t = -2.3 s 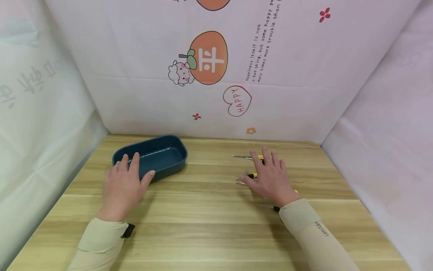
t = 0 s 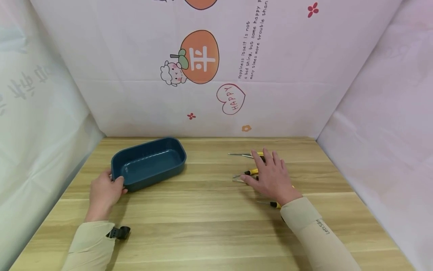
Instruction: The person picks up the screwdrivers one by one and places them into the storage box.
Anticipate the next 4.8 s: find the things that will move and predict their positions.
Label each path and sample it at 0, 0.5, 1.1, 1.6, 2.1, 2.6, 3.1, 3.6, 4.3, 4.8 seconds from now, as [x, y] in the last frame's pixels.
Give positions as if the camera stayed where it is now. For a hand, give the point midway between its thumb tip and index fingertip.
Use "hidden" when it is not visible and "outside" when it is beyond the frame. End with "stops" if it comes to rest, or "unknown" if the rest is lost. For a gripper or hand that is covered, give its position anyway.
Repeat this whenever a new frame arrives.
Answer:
dark teal storage box: [149, 163] [152, 165] [157, 166] [161, 167] [163, 168] [164, 168] [165, 169] [165, 170] [167, 170] [169, 171]
left hand: [120, 172] [123, 174] [129, 174] [132, 174] [135, 174] [136, 174] [137, 174] stops

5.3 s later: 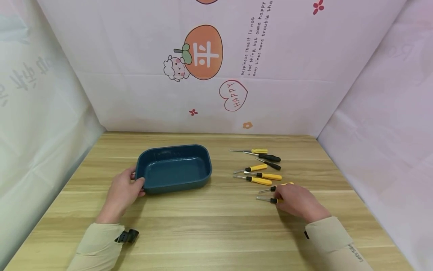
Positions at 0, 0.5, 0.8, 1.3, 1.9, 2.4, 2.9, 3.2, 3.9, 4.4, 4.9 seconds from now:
dark teal storage box: [174, 169] [177, 169] [178, 170] [181, 170] [184, 171] [188, 172] [191, 173] [193, 174] [197, 175] stops
yellow screwdriver with black collar: [275, 201] [275, 200] [275, 201] [272, 197] [268, 191] [264, 186] [260, 182] [256, 178] [247, 170] [239, 166] [229, 163]
left hand: [144, 172] [147, 172] [149, 173] [153, 173] [156, 174] [159, 174] [162, 174] [164, 175] [169, 176] stops
right hand: [282, 203] [283, 203] [283, 203] [280, 202] [275, 196] [271, 190] [267, 186] [264, 183] [252, 174] [244, 171] [234, 167]

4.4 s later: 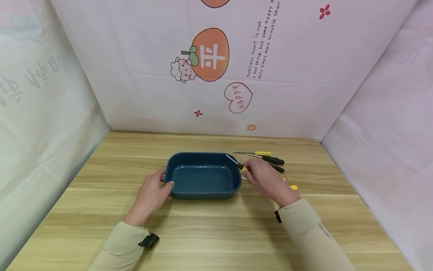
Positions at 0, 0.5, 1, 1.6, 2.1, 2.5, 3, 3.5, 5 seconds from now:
yellow screwdriver with black collar: [243, 167] [234, 164] [224, 162] [217, 159] [213, 162] [211, 163] [207, 166] [206, 168] [202, 171]
right hand: [248, 172] [239, 168] [231, 166] [223, 164] [219, 165] [218, 166] [213, 169] [212, 169] [211, 173]

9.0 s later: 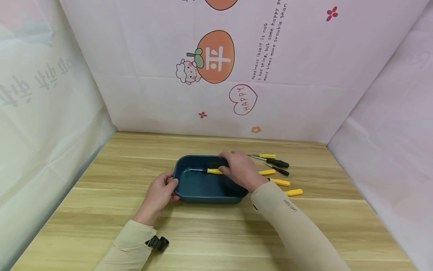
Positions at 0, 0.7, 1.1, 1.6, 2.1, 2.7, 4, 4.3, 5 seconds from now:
right hand: [223, 163] [231, 160] [236, 160] [244, 160] [254, 159] [263, 161] [268, 174] [268, 179] [267, 185]

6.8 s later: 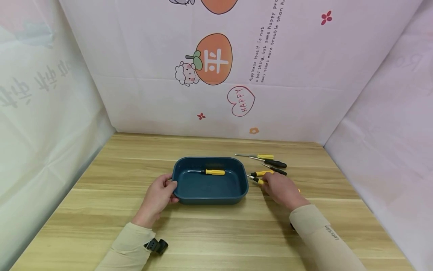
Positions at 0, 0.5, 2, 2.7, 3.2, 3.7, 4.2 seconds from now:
yellow screwdriver with black collar: [258, 181] [260, 173] [249, 159] [240, 159] [232, 158] [225, 158] [220, 160]
right hand: [267, 185] [269, 177] [257, 165] [248, 162] [241, 161] [234, 161] [228, 163]

